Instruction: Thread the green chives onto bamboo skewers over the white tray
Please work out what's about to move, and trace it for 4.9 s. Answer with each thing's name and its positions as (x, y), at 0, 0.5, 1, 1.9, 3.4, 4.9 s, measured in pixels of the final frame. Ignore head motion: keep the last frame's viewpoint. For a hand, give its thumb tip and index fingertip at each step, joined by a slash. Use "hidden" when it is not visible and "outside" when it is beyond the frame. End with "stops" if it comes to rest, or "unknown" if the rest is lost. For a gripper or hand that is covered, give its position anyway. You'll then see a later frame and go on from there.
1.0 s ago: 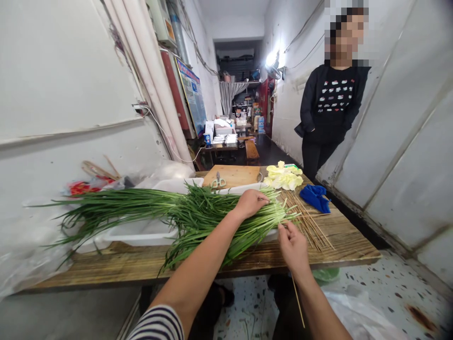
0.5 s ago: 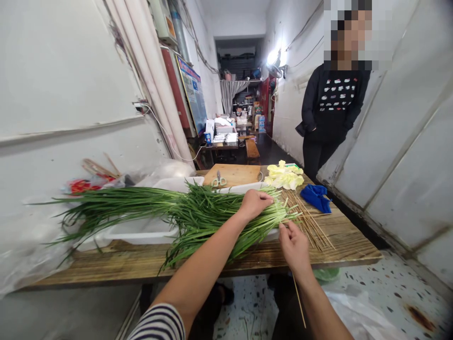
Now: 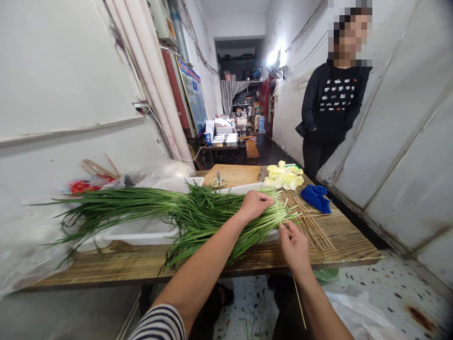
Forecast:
left hand: (273, 203)/(274, 202) (273, 203)/(274, 202) (273, 203)/(274, 202) (272, 203)/(273, 201) (264, 196)/(266, 199) (268, 205)/(271, 209)

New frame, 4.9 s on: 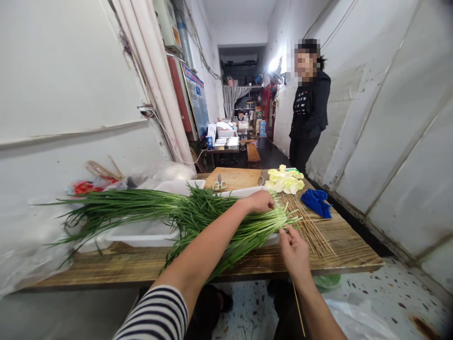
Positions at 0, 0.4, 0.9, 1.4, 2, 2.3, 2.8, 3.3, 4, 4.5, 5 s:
left hand: (269, 208)/(271, 212) (272, 205)/(276, 202) (272, 206)/(272, 203) stops

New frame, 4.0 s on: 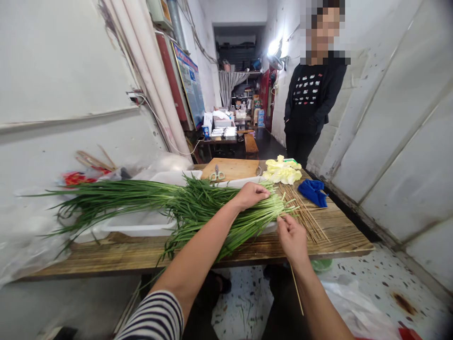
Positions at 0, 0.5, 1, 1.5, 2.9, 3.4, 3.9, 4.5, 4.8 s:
bamboo skewer: (290, 262) (290, 261) (290, 261) (290, 260) (287, 245) (286, 240) (285, 242) (284, 245) (284, 247)
left hand: (269, 196)/(271, 196) (269, 196)/(271, 196) (268, 195)/(270, 195) (269, 196)/(271, 194) (270, 198)/(264, 201) (273, 201)/(263, 204) (268, 198)/(272, 197) (262, 203)/(264, 200) (262, 196)/(265, 195)

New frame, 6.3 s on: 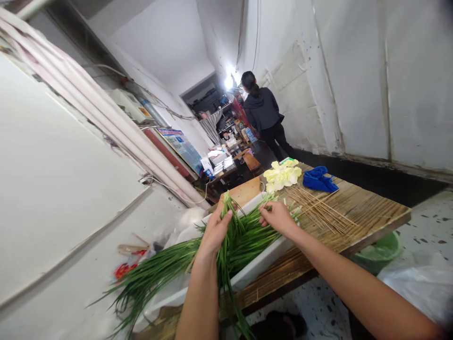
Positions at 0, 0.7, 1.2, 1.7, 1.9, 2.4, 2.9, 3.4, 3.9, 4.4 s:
bamboo skewer: (225, 247) (61, 222) outside (163, 225) (229, 234) (288, 240) (287, 233) (286, 241) (292, 259) (304, 271)
bunch of green chives: (224, 260) (172, 227) (127, 183) (75, 237) (166, 270) (235, 248) (251, 246) (244, 248) (251, 254) (252, 259)
left hand: (233, 210)/(235, 202) (136, 184)/(139, 182) (50, 159)/(49, 155) (24, 188)/(19, 177) (188, 213)/(176, 197) (244, 207)/(248, 205) (261, 213)/(263, 214) (259, 220)/(252, 226) (258, 210)/(260, 207) (256, 229)/(253, 230)
right hand: (260, 210)/(259, 213) (270, 203)/(268, 206) (256, 207)/(257, 194) (234, 234)/(234, 234) (229, 202)/(224, 220) (277, 229)/(275, 231) (278, 231)/(276, 226) (274, 234)/(273, 233) (282, 248)/(280, 248) (284, 249)/(286, 249)

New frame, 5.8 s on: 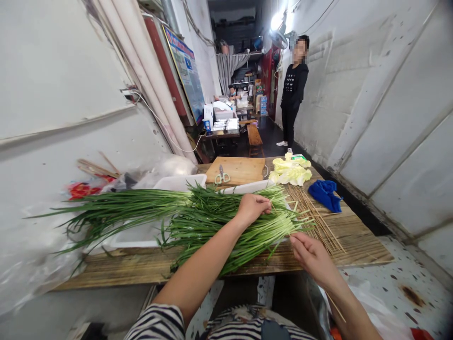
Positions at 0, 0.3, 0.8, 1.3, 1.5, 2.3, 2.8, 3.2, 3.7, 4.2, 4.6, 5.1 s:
bamboo skewer: (315, 274) (316, 275) (316, 275) (312, 278) (311, 278) (311, 283) (310, 281) (310, 280) (310, 281) (310, 281) (310, 281) (305, 286)
left hand: (271, 205)/(273, 205) (271, 205)/(272, 206) (271, 205)/(272, 206) (272, 207)/(273, 208) (274, 216)/(281, 216) (271, 207)/(271, 209) (271, 203)/(272, 202) (272, 203)/(273, 204) (272, 203)/(272, 204) (273, 204)/(273, 207) (275, 209)/(277, 212) (271, 206)/(274, 208)

